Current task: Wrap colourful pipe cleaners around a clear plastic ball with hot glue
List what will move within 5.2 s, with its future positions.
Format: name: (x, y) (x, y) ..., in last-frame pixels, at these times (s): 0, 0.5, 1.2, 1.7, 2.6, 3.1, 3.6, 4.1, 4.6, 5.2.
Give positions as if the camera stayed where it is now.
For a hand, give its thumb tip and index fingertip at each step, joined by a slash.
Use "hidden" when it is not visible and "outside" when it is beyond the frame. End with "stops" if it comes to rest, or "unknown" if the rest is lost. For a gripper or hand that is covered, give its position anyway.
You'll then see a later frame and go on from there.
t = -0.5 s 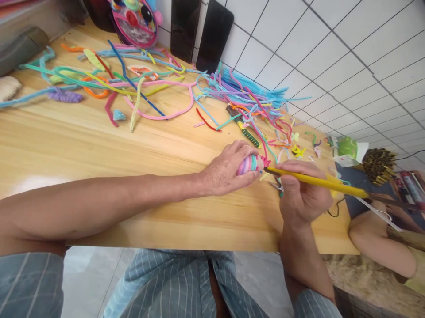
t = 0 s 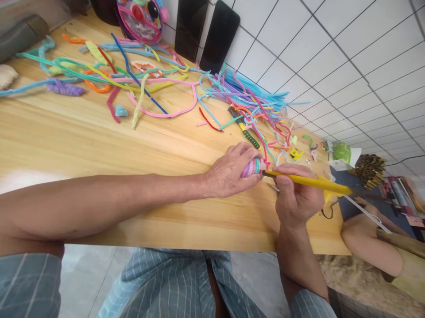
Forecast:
yellow utility knife: (313, 183) (309, 178) (308, 175) (323, 158) (293, 164) stops
left hand: (262, 177)/(262, 163) (262, 179)/(263, 165) (260, 180)/(263, 163) (259, 177)/(263, 164) (254, 177)/(258, 163) (256, 179)/(255, 153) (256, 178)/(253, 152) (253, 177)/(251, 149) (253, 177)/(251, 147) (256, 173)/(250, 149)
right hand: (275, 174)/(273, 171) (274, 171)/(270, 170) (277, 171)/(272, 170) (294, 159)/(287, 159) (229, 189)/(258, 152) (236, 180)/(265, 153) stops

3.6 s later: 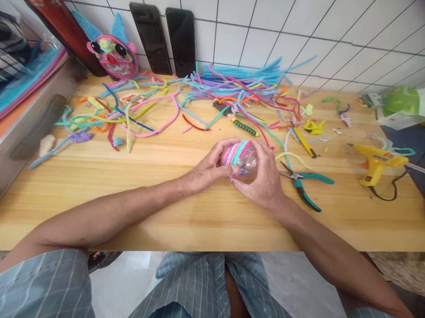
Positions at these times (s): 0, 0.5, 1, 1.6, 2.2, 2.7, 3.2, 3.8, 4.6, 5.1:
left hand: (242, 171)/(240, 142) (240, 170)/(238, 140) (239, 170)/(238, 137) (240, 166)/(235, 140) (238, 169)/(237, 137) (240, 172)/(236, 142) (238, 172)/(233, 143) (239, 172)/(235, 143) (240, 174)/(235, 142) (231, 164)/(230, 135)
right hand: (232, 174)/(250, 140) (231, 173)/(249, 139) (230, 175)/(247, 138) (228, 175)/(245, 137) (228, 177)/(248, 139) (228, 178)/(243, 142) (226, 181)/(246, 141) (227, 179)/(245, 142) stops

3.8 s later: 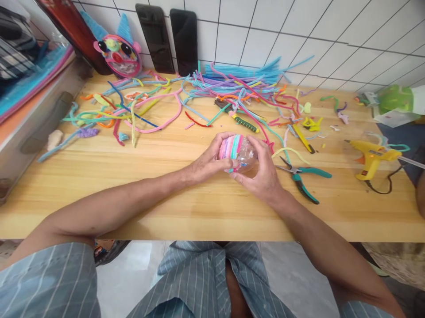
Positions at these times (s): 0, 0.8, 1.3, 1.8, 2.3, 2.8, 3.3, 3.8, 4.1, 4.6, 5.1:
clear plastic ball wrapped in pipe cleaners: (238, 154) (238, 153) (239, 153) (239, 153) (240, 148) (236, 147) (233, 146) (236, 148) stops
left hand: (240, 165)/(236, 137) (241, 166)/(236, 137) (233, 156)/(231, 130) (228, 138)/(226, 141) (229, 137)/(226, 138) (230, 138)/(229, 140) (241, 157)/(235, 145) (242, 162)/(237, 155) (222, 139)/(219, 133) (236, 165)/(232, 130) (239, 171)/(237, 130)
right hand: (228, 173)/(246, 136) (229, 172)/(246, 136) (230, 171)/(247, 135) (232, 171)/(248, 135) (233, 165)/(251, 130) (235, 166)/(253, 132) (244, 163)/(246, 150) (263, 159)/(261, 168) (270, 160)/(271, 158) (296, 135)/(292, 133) (274, 119)/(275, 122)

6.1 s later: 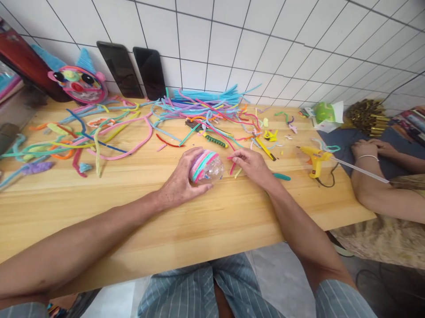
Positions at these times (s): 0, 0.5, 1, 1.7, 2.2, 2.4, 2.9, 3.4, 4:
left hand: (211, 185)/(206, 149) (212, 186)/(208, 152) (210, 186)/(203, 149) (206, 180)/(201, 149) (198, 172)/(201, 149) (197, 170)/(202, 149) (194, 169)/(200, 150) (193, 167)/(200, 150) (191, 167)/(200, 150)
right hand: (233, 158)/(229, 160) (236, 154)/(233, 156) (234, 156)/(232, 159) (242, 149)/(237, 151) (248, 111)/(242, 112) (244, 115)/(241, 115) (257, 108)/(254, 109) (256, 112)/(252, 112) (250, 115)/(247, 117)

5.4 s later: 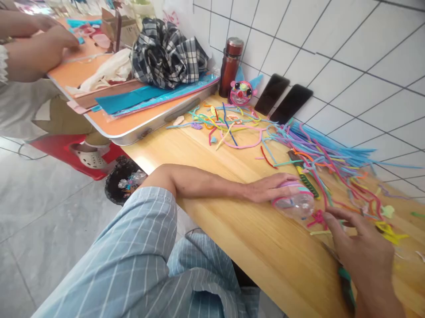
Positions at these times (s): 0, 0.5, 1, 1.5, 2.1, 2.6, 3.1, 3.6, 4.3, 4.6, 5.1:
left hand: (299, 189)/(304, 182) (296, 189)/(299, 184) (294, 184)/(297, 180) (287, 174)/(291, 173) (274, 170)/(276, 168) (270, 170)/(273, 172) (269, 170)/(273, 174) (270, 170)/(275, 175) (282, 213)/(290, 182) stops
right hand: (326, 214)/(325, 213) outside outside (401, 283)/(391, 270) (418, 251)/(397, 236) (370, 208)/(359, 205) (361, 200)/(357, 201) (369, 190)/(361, 190) (359, 193)/(353, 193) (390, 193)/(380, 186) (373, 195)/(366, 193)

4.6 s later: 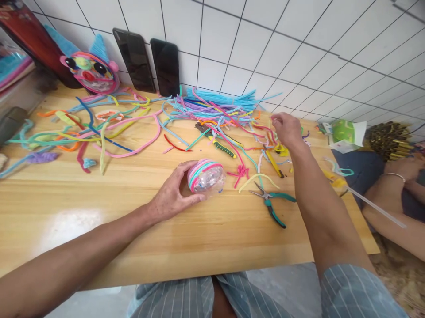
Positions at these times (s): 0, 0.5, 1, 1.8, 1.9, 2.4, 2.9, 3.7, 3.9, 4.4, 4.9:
short pink pipe cleaner piece: hidden hidden (287, 125) (239, 253) (238, 256) (245, 265) (243, 246) (247, 240) (245, 228) (233, 223) (233, 223)
left hand: (205, 197)/(200, 162) (204, 196)/(199, 162) (204, 196)/(199, 161) (248, 283)/(236, 251) (250, 287)/(233, 257) (259, 277)/(238, 256) (247, 263)/(235, 245) (243, 251)/(233, 246) (242, 248)/(228, 240) stops
right hand: (274, 122)/(269, 119) (268, 128)/(266, 128) (283, 132)/(278, 126) (234, 273)/(231, 207) (234, 278)/(230, 210) (247, 271)/(244, 244) (246, 247)/(247, 232) (246, 234)/(252, 229) (246, 222)/(250, 218) (239, 236)/(237, 243) (244, 238)/(242, 247)

